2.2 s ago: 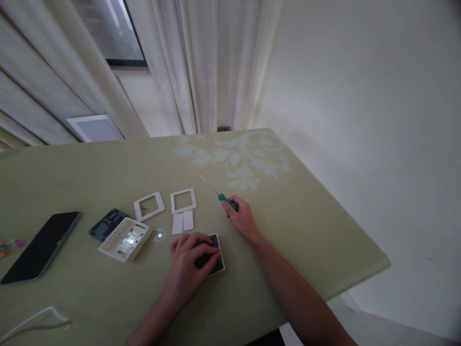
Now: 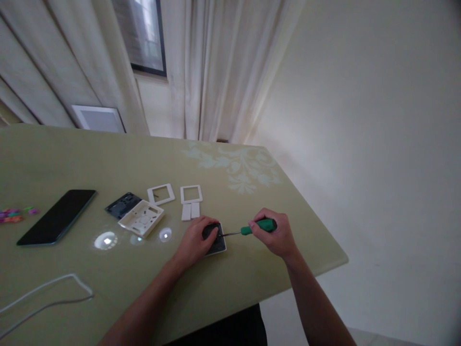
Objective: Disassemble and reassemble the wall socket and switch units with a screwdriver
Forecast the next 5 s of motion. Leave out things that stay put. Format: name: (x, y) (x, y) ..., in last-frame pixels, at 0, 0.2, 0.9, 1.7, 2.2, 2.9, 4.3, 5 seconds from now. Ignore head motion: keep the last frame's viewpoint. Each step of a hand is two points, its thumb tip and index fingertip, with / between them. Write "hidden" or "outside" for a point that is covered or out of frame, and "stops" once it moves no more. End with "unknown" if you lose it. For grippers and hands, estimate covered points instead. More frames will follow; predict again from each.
green-handled screwdriver: (251, 230) (249, 237) (250, 258) (257, 251) (257, 253) (255, 251) (230, 238) (229, 206)
white switch box with dark insert: (214, 239) (214, 239) (213, 238) (214, 240) (218, 237) (198, 226) (203, 223) (201, 218)
left hand: (216, 228)/(219, 225) (216, 228)/(219, 225) (210, 225)/(216, 224) (218, 233)/(218, 225) (225, 249)/(222, 216) (189, 211)/(201, 204) (194, 209)/(210, 205) (191, 208)/(202, 203)
right hand: (249, 222)/(255, 229) (246, 233)/(251, 238) (253, 264)/(251, 257) (260, 259)/(261, 253) (259, 257)/(260, 254) (257, 255)/(259, 254) (230, 251)/(229, 235) (226, 221)/(228, 210)

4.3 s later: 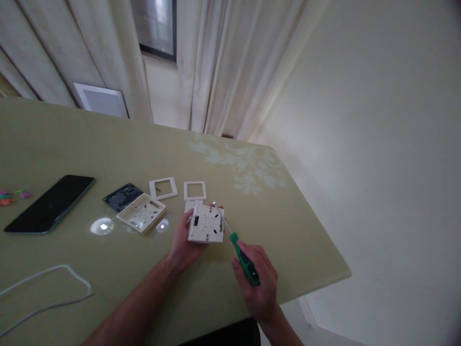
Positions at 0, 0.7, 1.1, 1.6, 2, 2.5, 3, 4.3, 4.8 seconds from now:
green-handled screwdriver: (237, 245) (236, 208) (217, 196) (228, 195) (226, 195) (232, 195) (239, 201) (235, 203) (238, 194)
white switch box with dark insert: (207, 223) (204, 218) (200, 218) (213, 222) (215, 228) (212, 222) (212, 224) (211, 222) (211, 217)
left hand: (198, 208)/(215, 204) (195, 206)/(207, 201) (191, 201)/(196, 199) (203, 208)/(203, 210) (209, 216)/(201, 216) (196, 206)/(205, 209) (205, 208)/(207, 209) (204, 208)/(205, 206) (210, 214)/(204, 201)
right hand: (235, 258)/(237, 242) (233, 224)/(233, 212) (208, 207)/(214, 200) (221, 204)/(222, 203) (223, 206)/(220, 203) (222, 202)/(223, 202) (241, 198)/(240, 201) (242, 197)/(237, 200) (243, 196)/(236, 193)

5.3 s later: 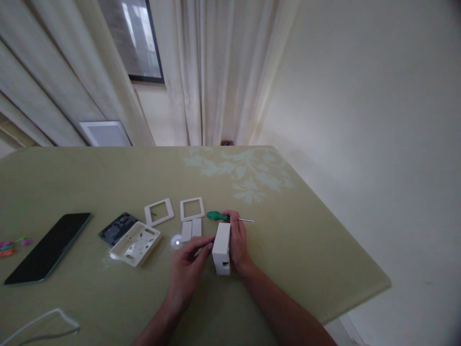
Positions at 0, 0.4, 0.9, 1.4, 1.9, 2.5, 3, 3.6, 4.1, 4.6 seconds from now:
green-handled screwdriver: (232, 213) (230, 217) (222, 218) (221, 217) (225, 216) (226, 215) stops
white switch box with dark insert: (222, 248) (223, 259) (215, 261) (208, 268) (206, 283) stops
left hand: (214, 244)/(214, 241) (207, 238)/(211, 240) (199, 241)/(207, 242) (200, 239)/(207, 239) (211, 250)/(214, 252) (221, 274)/(226, 277) (218, 277)/(224, 279) (217, 276)/(223, 279) (219, 281)/(220, 282) (219, 283)/(219, 285)

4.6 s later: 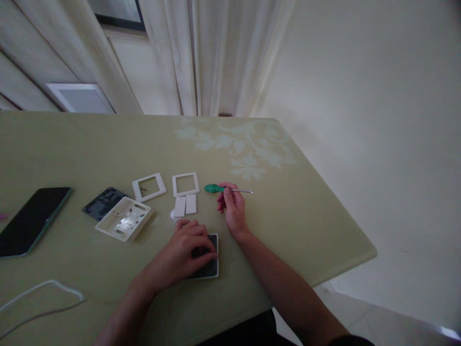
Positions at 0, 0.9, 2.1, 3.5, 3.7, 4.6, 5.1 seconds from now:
green-handled screwdriver: (225, 189) (223, 190) (225, 174) (203, 213) (203, 212) (201, 215) (204, 220)
white switch box with dark insert: (201, 257) (202, 257) (193, 234) stops
left hand: (214, 255)/(215, 257) (218, 250)/(218, 237) (200, 216)/(202, 213) (199, 221)/(200, 218) stops
right hand: (226, 187)/(219, 187) (221, 189)/(218, 187) (221, 180)/(222, 163) (185, 219)/(185, 204) (182, 220)/(191, 201) (188, 222)/(191, 203) (189, 232)/(171, 210)

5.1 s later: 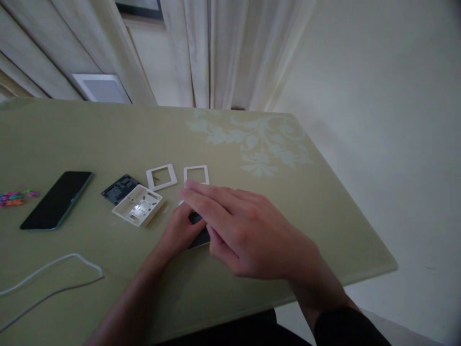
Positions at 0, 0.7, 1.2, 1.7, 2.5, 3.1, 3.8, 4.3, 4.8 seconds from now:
white switch box with dark insert: (204, 227) (207, 226) (207, 223) (207, 221) (207, 217) (207, 218) (210, 215) (209, 219) (206, 219)
right hand: (200, 224)/(184, 201) (213, 234)/(217, 212) (221, 219)/(219, 212) (220, 214)/(213, 203) (223, 214)/(211, 197) (213, 216)/(208, 199) (208, 219)/(209, 204) (200, 218)/(206, 205) unknown

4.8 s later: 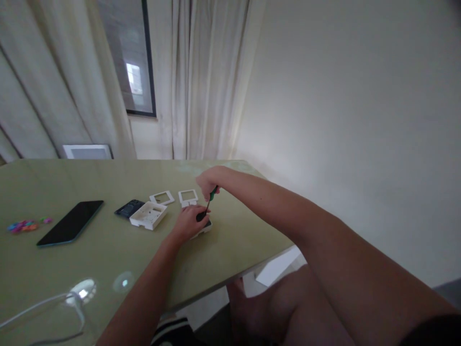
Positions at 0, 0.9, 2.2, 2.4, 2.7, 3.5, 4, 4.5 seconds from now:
left hand: (208, 216)/(210, 215) (201, 223)/(202, 229) (213, 236)/(211, 227) (212, 237)/(211, 226) (213, 236)/(211, 227) (211, 244)/(209, 222) stops

